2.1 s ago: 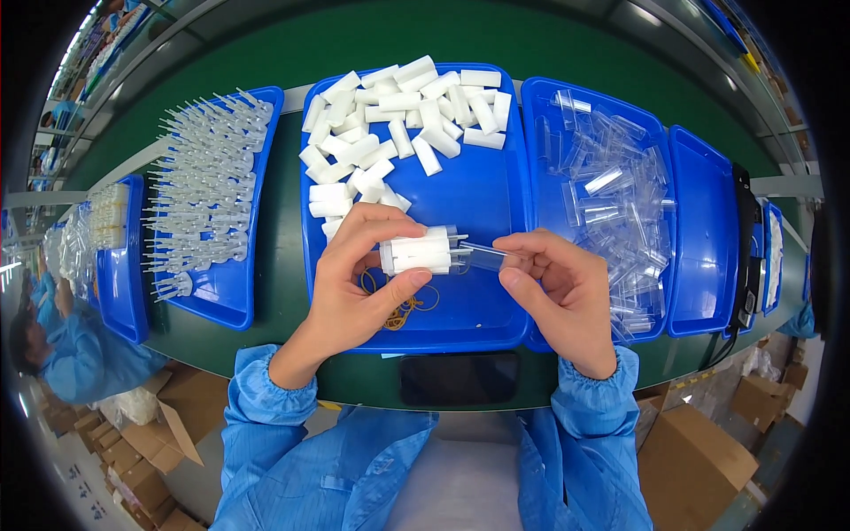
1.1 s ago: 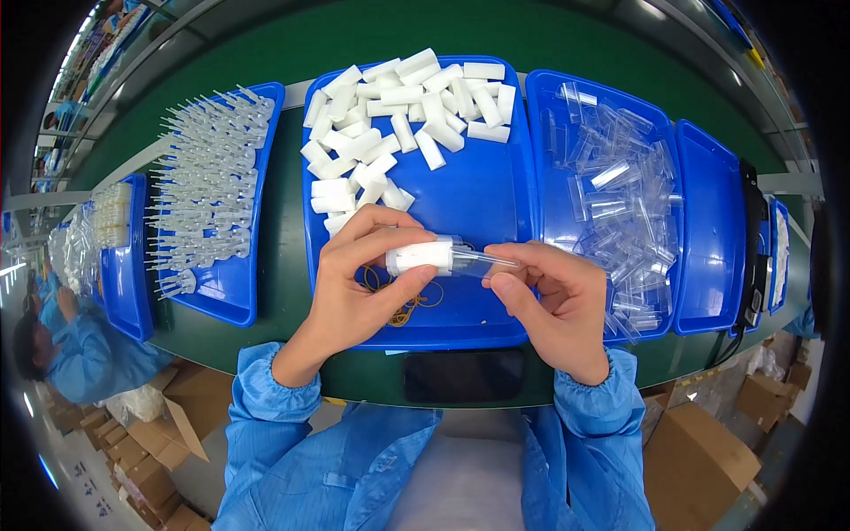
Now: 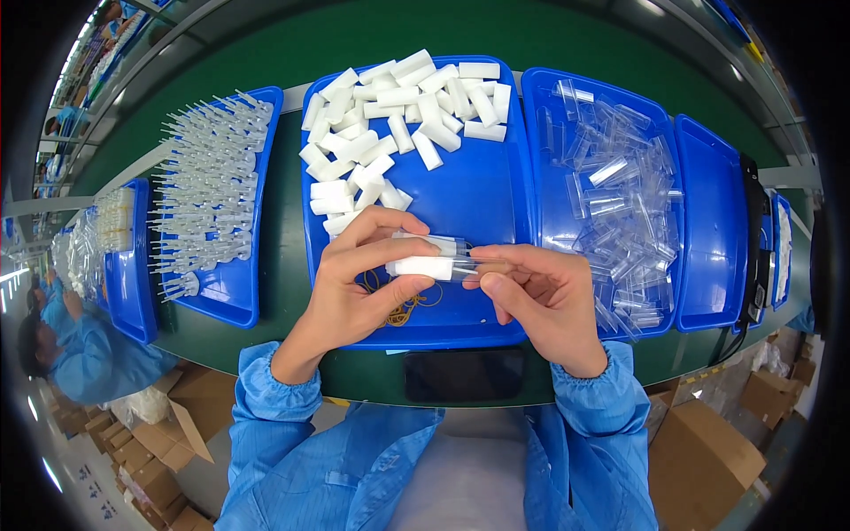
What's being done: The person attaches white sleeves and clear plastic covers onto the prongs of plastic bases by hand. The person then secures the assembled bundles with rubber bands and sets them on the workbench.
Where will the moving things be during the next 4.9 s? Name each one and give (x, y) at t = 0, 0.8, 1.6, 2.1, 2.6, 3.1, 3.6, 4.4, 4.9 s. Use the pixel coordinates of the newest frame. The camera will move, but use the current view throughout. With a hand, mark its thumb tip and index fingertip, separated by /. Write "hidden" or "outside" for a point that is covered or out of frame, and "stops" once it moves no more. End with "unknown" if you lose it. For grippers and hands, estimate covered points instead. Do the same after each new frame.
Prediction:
pronged base filled with white sleeves: (428, 262) (446, 265) (459, 254) (452, 258) (333, 188) (337, 186) (383, 221) (419, 258) (372, 216)
yellow rubber band: hidden hidden hidden hidden hidden hidden (471, 258) (467, 261) (387, 262)
left hand: (428, 284)/(434, 252) (413, 267)/(433, 221) (434, 290)/(445, 244) (437, 298)/(450, 256) (334, 196)/(325, 165) (332, 191)/(327, 164) (370, 214)/(385, 189) (417, 254)/(419, 233) (353, 218)/(361, 193)
right hand: (487, 281)/(474, 249) (482, 295)/(484, 261) (444, 301)/(491, 222) (445, 298)/(485, 225) (429, 284)/(422, 275) (409, 272)/(397, 255) (489, 259)/(478, 232) (433, 332)/(458, 223) (429, 330)/(428, 322)

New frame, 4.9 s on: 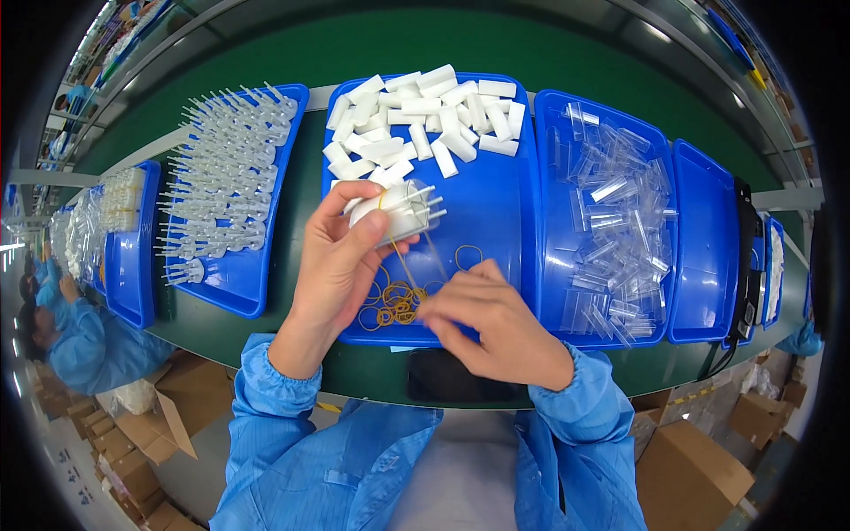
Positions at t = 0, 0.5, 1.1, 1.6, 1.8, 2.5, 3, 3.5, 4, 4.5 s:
pronged base filled with white sleeves: (392, 214) (484, 248) (457, 309) (453, 324) (461, 318) (458, 281) (456, 280) (456, 285) (450, 283) (461, 288)
yellow rubber band: (401, 259) (505, 313) (474, 283) (433, 317) (439, 308) (456, 269) (463, 277) (456, 275) (464, 276) (471, 277)
left hand: (375, 213)/(382, 191) (443, 239)/(457, 229) (459, 328)/(444, 306) (423, 321)/(445, 277) (439, 323)/(466, 284) (457, 268)/(482, 264) (454, 264)/(473, 241) (432, 247)/(485, 248) (466, 280)/(454, 246) (463, 269)/(477, 255)
right hand: (437, 326)/(436, 318) (444, 349)/(491, 293) (451, 312)/(470, 252) (439, 363)/(446, 285) (446, 364)/(452, 283) (461, 310)/(468, 244) (461, 308)/(461, 247) (458, 318)/(472, 241) (449, 322)/(452, 253) (455, 324)/(469, 251)

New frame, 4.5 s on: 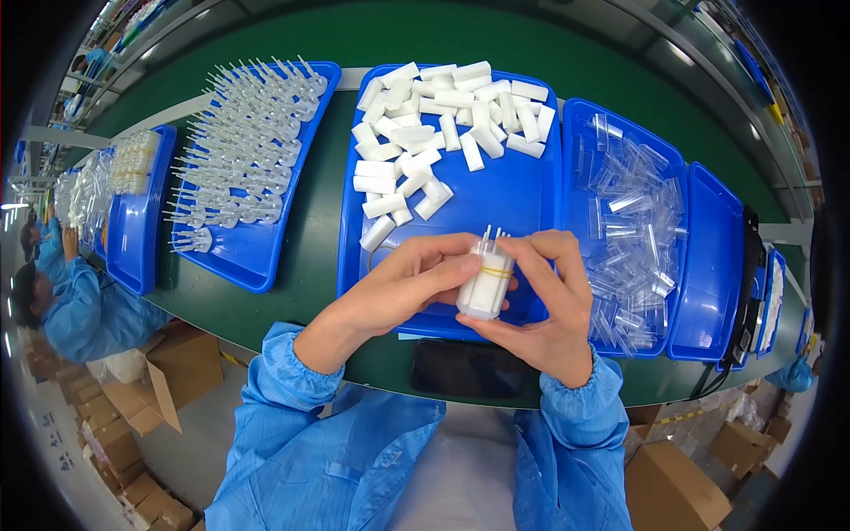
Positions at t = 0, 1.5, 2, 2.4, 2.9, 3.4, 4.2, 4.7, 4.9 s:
pronged base filled with white sleeves: (485, 280) (403, 255) (121, 232) (140, 200) (131, 205) hidden hidden hidden hidden
clear pronged plastic base: (195, 240) (195, 240) (195, 240) (195, 240) (195, 240) (181, 254) (409, 158) (453, 198) (462, 214)
white sleeve: (433, 203) (433, 203) (433, 203) (433, 203) (433, 203) (433, 203) (467, 217) (512, 239) (534, 238)
left hand: (487, 262)/(499, 250) (440, 254)/(424, 251) (127, 214)/(127, 212) (145, 195)/(137, 190) (205, 243)/(174, 232) (198, 252)/(178, 245) (400, 176)/(404, 133) (433, 206)/(437, 177) (438, 218)/(447, 192)
right hand: (470, 316)/(496, 244) (470, 311)/(505, 245) (470, 297)/(482, 245) (476, 285)/(484, 245) (475, 293)/(481, 257) (461, 253)/(448, 222) (462, 241)/(467, 227) (524, 252)/(521, 227) (544, 250)/(544, 228)

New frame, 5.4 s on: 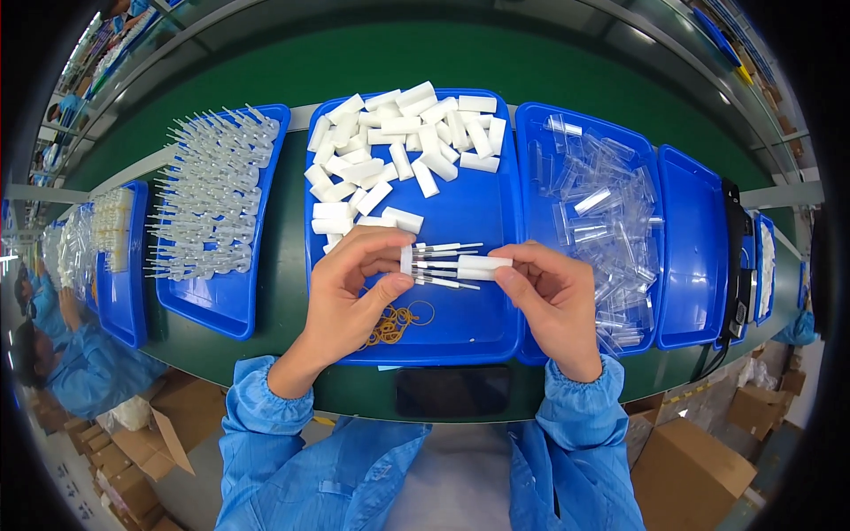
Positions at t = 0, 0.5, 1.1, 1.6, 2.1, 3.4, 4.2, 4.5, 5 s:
clear pronged plastic base: (432, 263) (443, 274) (416, 248) (353, 211) (398, 237) (435, 265) (335, 199) (345, 203) (383, 223)
white sleeve: (483, 268) (453, 283) (421, 254) (348, 223) (399, 251) hidden hidden hidden hidden
white sleeve: (402, 220) (402, 220) (402, 220) (440, 235) (487, 253) (456, 274) (333, 210) (342, 214) (387, 231)
white sleeve: hidden (377, 231) (377, 231) (377, 231) (377, 231) (377, 231) (377, 231) (388, 244) (463, 253)
left hand: (411, 280)/(411, 239) (431, 297)/(430, 257) (396, 267)/(401, 230) (310, 211)/(332, 187) (370, 245)/(378, 210) (417, 288)/(418, 241) (286, 199)/(311, 183) (295, 199)/(316, 181) (359, 228)/(365, 198)
right hand: (497, 275)/(490, 258) (471, 294)/(463, 271) (490, 276)/(485, 253) (419, 239)/(411, 214) (496, 262)/(489, 239) (480, 284)/(475, 267) (400, 271)/(395, 246) (410, 259)/(401, 243) (480, 264)/(478, 242)

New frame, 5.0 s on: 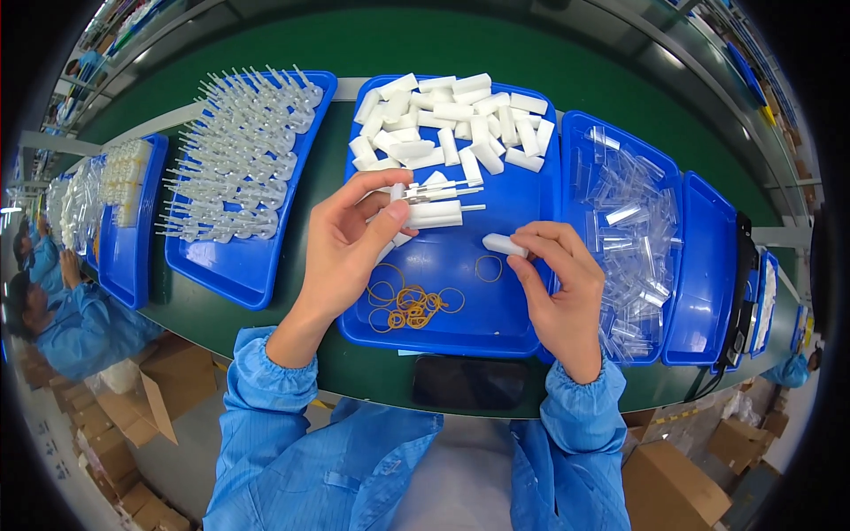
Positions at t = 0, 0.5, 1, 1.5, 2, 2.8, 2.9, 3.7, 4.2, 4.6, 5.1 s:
clear pronged plastic base: (425, 206) (428, 215) (443, 225) (454, 234) (471, 251) (377, 168) (372, 167) (442, 216) (453, 238) (457, 242) (465, 245)
white sleeve: (505, 246) (507, 250) (519, 254) (527, 252) (488, 265) (375, 180) (372, 179) (450, 229) hidden hidden hidden
white sleeve: (375, 252) (375, 252) (375, 252) (375, 252) (375, 252) (375, 252) (375, 252) (524, 256) (530, 255) (531, 254) (515, 259)
left hand: (405, 206)/(412, 178) (400, 204)/(412, 187) (423, 236)/(429, 198) (433, 251)/(438, 209) (450, 274)/(457, 227) (331, 166)/(354, 146) (330, 164)/(353, 145) (426, 236)/(426, 191) (430, 249)/(440, 216) (438, 258)/(444, 219) (447, 269)/(446, 217)
right hand: (516, 260)/(518, 237) (516, 264)/(517, 252) (524, 267)/(523, 243) (537, 254)/(533, 235) (502, 275)/(501, 257) (427, 280)/(417, 251) (411, 277)/(400, 248) (524, 270)/(528, 247) (538, 260)/(531, 240) (540, 258)/(537, 240) (523, 264)/(526, 249)

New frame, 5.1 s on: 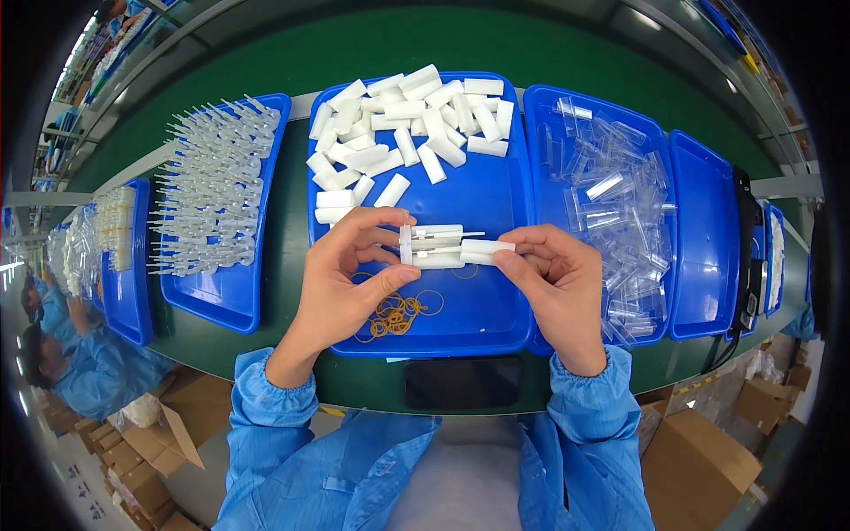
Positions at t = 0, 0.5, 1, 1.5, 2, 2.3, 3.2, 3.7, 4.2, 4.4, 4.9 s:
clear pronged plastic base: (432, 246) (434, 247) (442, 253) (341, 188) (334, 193) (367, 211) (417, 239) (427, 244) (433, 246) (434, 247) (440, 253)
white sleeve: (487, 252) (484, 257) (454, 270) (349, 197) (337, 204) (375, 224) hidden hidden hidden hidden hidden
white sleeve: (392, 191) (392, 191) (392, 191) (392, 191) (434, 231) (468, 265) (503, 245) (498, 252) (489, 254) (488, 255) (461, 260)
left hand: (416, 273)/(408, 220) (418, 274)/(408, 221) (426, 281)/(421, 233) (319, 207)/(325, 174) (291, 189)/(315, 175) (333, 208)/(349, 184) (397, 257)/(405, 219) (410, 266)/(412, 224) (417, 275)/(414, 226) (420, 278)/(417, 228) (426, 284)/(424, 235)
right hand: (497, 257)/(499, 240) (496, 258)/(495, 248) (477, 273)/(468, 257) (454, 265)/(448, 240) (424, 238)/(401, 204) (459, 273)/(445, 247) (514, 251)/(505, 229) (513, 250)/(501, 241) (504, 253)/(504, 245) (502, 251)/(503, 243) (483, 260)/(484, 245)

